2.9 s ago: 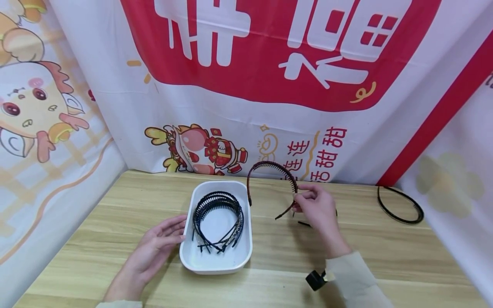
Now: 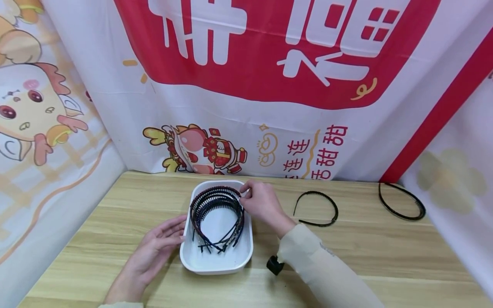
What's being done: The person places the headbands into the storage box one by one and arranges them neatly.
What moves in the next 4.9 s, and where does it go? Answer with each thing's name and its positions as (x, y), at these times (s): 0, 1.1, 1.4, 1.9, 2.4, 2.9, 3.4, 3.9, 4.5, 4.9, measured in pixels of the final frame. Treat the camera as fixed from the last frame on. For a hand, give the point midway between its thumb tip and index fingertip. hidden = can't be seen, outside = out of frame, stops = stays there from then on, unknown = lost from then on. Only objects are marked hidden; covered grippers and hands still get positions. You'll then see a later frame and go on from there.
right hand: (238, 196) (237, 200) (237, 200) (239, 199) (252, 201) (278, 200) (299, 205) (315, 207) (327, 211) (327, 218)

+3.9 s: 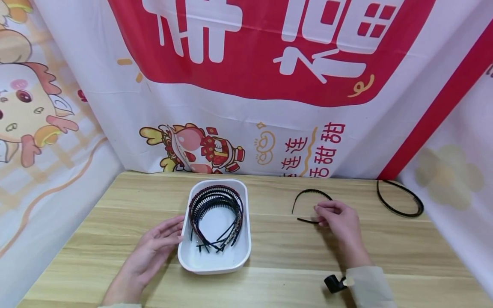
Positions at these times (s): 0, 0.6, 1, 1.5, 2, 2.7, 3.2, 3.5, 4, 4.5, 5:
thin black headband: (314, 206) (314, 206) (314, 206) (315, 207) (315, 207) (315, 210) (315, 210) (315, 209) (315, 209) (315, 209) (300, 201)
right hand: (313, 205) (325, 209) (325, 216) (328, 217) (329, 216) (330, 218) (330, 217) (330, 217) (329, 216) (329, 217) (315, 206)

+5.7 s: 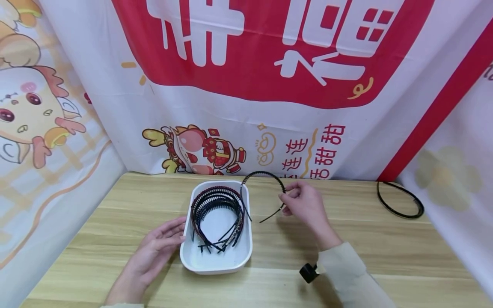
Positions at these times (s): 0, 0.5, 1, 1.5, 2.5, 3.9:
thin black headband: (263, 195) (234, 200) (220, 207) stops
right hand: (279, 192) (251, 193) (237, 198) (236, 198) (234, 199) (291, 205)

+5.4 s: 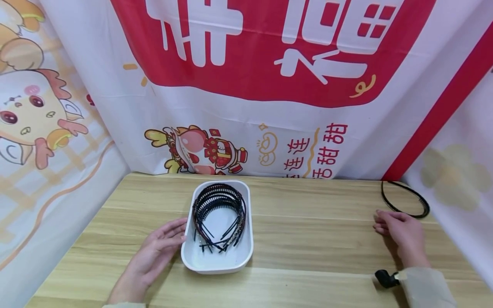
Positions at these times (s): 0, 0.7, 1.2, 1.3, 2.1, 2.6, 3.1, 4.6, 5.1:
black toothed headband: (406, 199) (406, 199) (406, 198) (406, 198) (394, 198) (381, 201) (381, 201) (321, 189) (290, 192)
right hand: (374, 211) (382, 208) (389, 207) (389, 207) (390, 210) (390, 215) (393, 211) (337, 187) (304, 184)

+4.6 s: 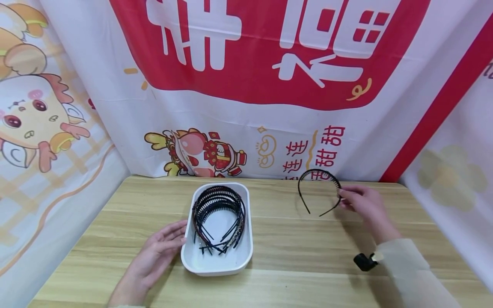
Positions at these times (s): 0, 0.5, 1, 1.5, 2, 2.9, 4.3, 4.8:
black toothed headband: (319, 191) (289, 193) (254, 197) (233, 202) (224, 202) (220, 207) stops
right hand: (335, 188) (303, 185) (271, 191) (251, 198) (242, 201) (237, 205) (235, 210) (234, 212)

